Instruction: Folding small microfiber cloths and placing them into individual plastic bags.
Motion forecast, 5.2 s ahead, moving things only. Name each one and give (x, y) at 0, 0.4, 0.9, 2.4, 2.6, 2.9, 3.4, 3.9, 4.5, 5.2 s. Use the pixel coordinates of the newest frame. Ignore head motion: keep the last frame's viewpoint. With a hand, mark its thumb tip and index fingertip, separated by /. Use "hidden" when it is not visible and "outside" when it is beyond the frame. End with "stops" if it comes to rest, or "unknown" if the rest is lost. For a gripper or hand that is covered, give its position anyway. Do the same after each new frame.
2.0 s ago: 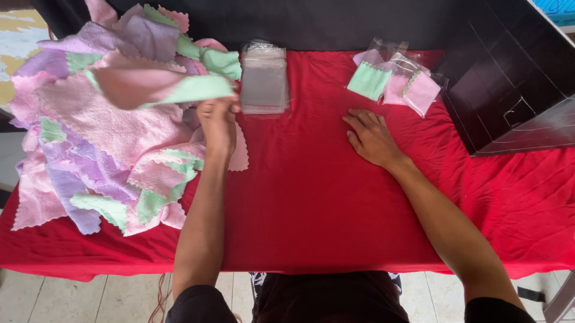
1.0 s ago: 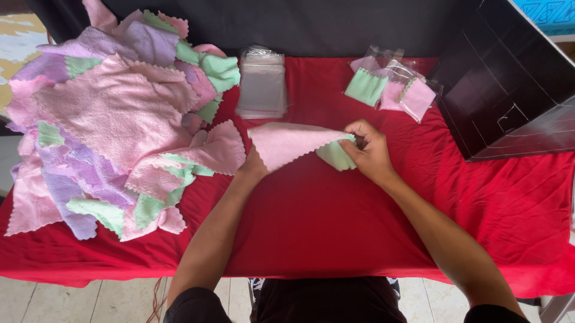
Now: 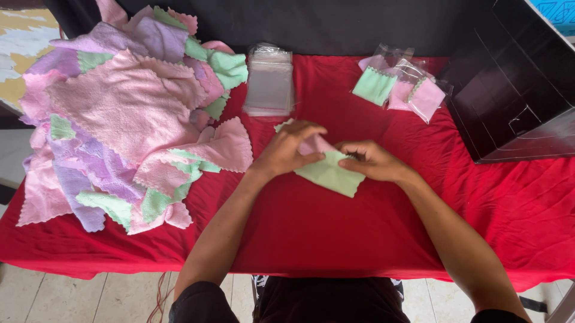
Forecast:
green and pink microfiber cloth: (323, 165) (328, 162) (335, 149) (328, 158) (326, 157) (329, 152) (339, 153) (338, 155) (336, 157) (342, 154)
left hand: (322, 156)/(327, 132) (299, 136)/(306, 132) (294, 146)/(305, 139) (282, 134)/(285, 127) (281, 133)/(283, 127) (293, 124)/(294, 122) (307, 132)/(312, 118) (316, 135)/(322, 135) (319, 143)/(323, 134) (315, 148)/(325, 145)
right hand: (337, 164)/(340, 168) (344, 156)/(343, 155) (374, 143)/(366, 143) (308, 186)/(299, 164) (304, 210)/(285, 195) (321, 170)/(308, 154) (332, 162)/(322, 159) (336, 175)/(329, 171) (344, 174)/(336, 170) (317, 195)/(302, 174)

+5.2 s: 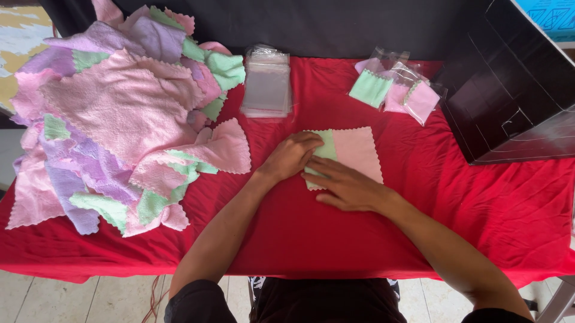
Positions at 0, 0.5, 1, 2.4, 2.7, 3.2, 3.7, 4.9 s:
green and pink microfiber cloth: (340, 155) (338, 149) (338, 159) (322, 155) (321, 154) (321, 154) (321, 153) (324, 158)
left hand: (313, 149)/(322, 146) (325, 172)/(327, 146) (328, 175)/(328, 136) (300, 132)/(308, 131) (305, 134)/(306, 120) (304, 135)/(304, 117) (305, 134)/(305, 120) (317, 140)/(306, 128)
right hand: (315, 196)/(300, 175) (328, 187)/(314, 171) (358, 163)/(355, 128) (321, 178)/(314, 180) (317, 178)/(314, 178) (313, 185)/(313, 186) (308, 193)/(304, 182) (345, 148)/(336, 140)

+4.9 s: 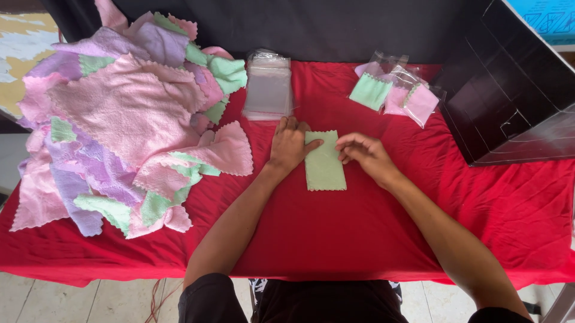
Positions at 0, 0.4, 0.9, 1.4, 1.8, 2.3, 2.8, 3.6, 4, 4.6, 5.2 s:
green and pink microfiber cloth: (324, 161) (324, 160) (327, 158) (327, 148) (329, 152) (330, 160) (331, 161) (327, 164) (329, 162) (420, 120) (427, 121)
left hand: (318, 143)/(307, 131) (318, 146)/(311, 134) (322, 137)/(316, 131) (315, 136)/(316, 135) (318, 140)/(323, 135) (312, 165)/(323, 164) (310, 156)/(321, 161) (321, 166)/(320, 147) (315, 145)/(318, 133) (312, 151)/(312, 138) (309, 151)/(312, 145)
right hand: (346, 150)/(337, 142) (349, 143)/(343, 133) (335, 152)/(335, 150) (335, 135)/(333, 134) (336, 144)/(337, 142) (341, 160)/(339, 158) (347, 161)/(336, 155) (333, 162)/(330, 142) (332, 159)/(328, 140) (427, 118)/(446, 93) (413, 119)/(405, 118)

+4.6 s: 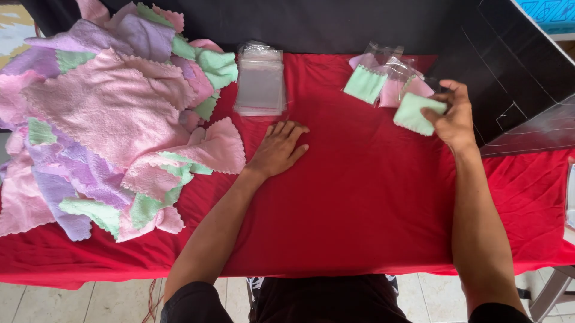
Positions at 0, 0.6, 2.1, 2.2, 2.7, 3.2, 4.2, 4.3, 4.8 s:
pink and green microfiber cloth: (107, 106) (107, 106) (98, 109) (99, 104) (212, 108) (322, 151) (323, 162) (323, 178) (323, 178)
left hand: (307, 146)/(306, 133) (304, 147)/(307, 140) (145, 99)/(151, 94) (145, 93)/(161, 92) (234, 102)/(245, 89) (329, 145)/(316, 148) (295, 187)/(292, 183) (300, 174)/(294, 173) (293, 168)/(285, 157)
right hand: (423, 110)/(442, 84) (408, 112)/(401, 111) (338, 145)/(336, 146) (339, 144)/(336, 146) (344, 138)/(338, 138) (330, 154)/(329, 143) (391, 159)/(369, 156) (386, 153)/(365, 151) (342, 163)/(339, 149)

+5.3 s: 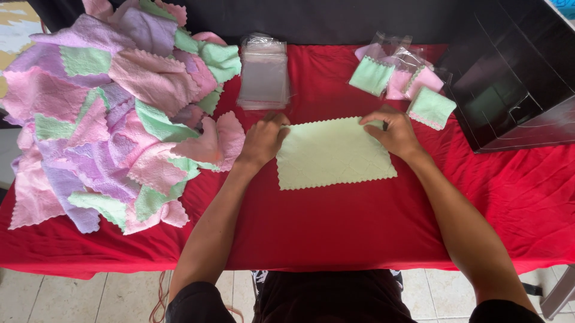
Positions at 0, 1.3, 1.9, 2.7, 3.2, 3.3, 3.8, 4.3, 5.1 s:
pink and green microfiber cloth: (334, 153) (341, 148) (342, 148) (345, 145) (348, 150) (347, 147) (350, 151) (328, 152) (327, 148)
left hand: (285, 131)/(287, 126) (298, 130)/(311, 117) (314, 132)/(318, 128) (313, 135)/(320, 132) (320, 160)/(325, 143) (323, 170)/(327, 142) (327, 158)/(327, 134) (318, 130)/(324, 109) (308, 130)/(311, 116)
right hand: (366, 129)/(360, 123) (321, 162)/(306, 153) (339, 167)/(332, 167) (325, 178)/(309, 163) (341, 202)/(315, 184) (344, 170)/(328, 154) (368, 142)/(371, 111) (335, 162)/(336, 130) (319, 180)/(319, 184)

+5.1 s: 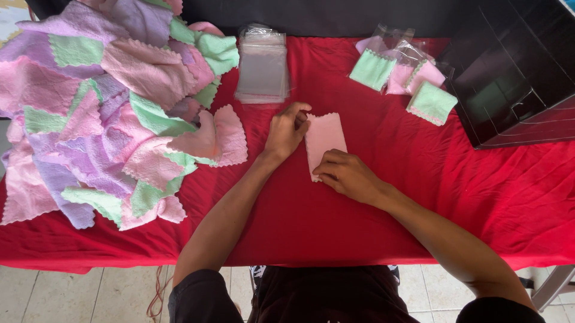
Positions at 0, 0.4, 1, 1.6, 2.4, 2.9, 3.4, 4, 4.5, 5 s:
pink and green microfiber cloth: (326, 143) (328, 141) (335, 148) (328, 148) (329, 137) (329, 131) (328, 127) (328, 146) stops
left hand: (307, 124)/(310, 109) (313, 122)/(320, 114) (334, 145)/(339, 131) (320, 128)/(307, 115) (320, 108)/(313, 101) (322, 119)/(320, 98) (321, 119)/(322, 106) (311, 144)/(321, 140) (307, 146)/(320, 147) (323, 149)/(320, 124)
right hand: (319, 175)/(318, 178) (311, 186)/(302, 164) (308, 210)/(294, 177) (342, 143)/(334, 132) (337, 128)/(336, 129) (338, 120)/(336, 122) (339, 119)/(339, 119) (341, 142)/(340, 137) (350, 140)/(337, 138) (330, 145)/(328, 126)

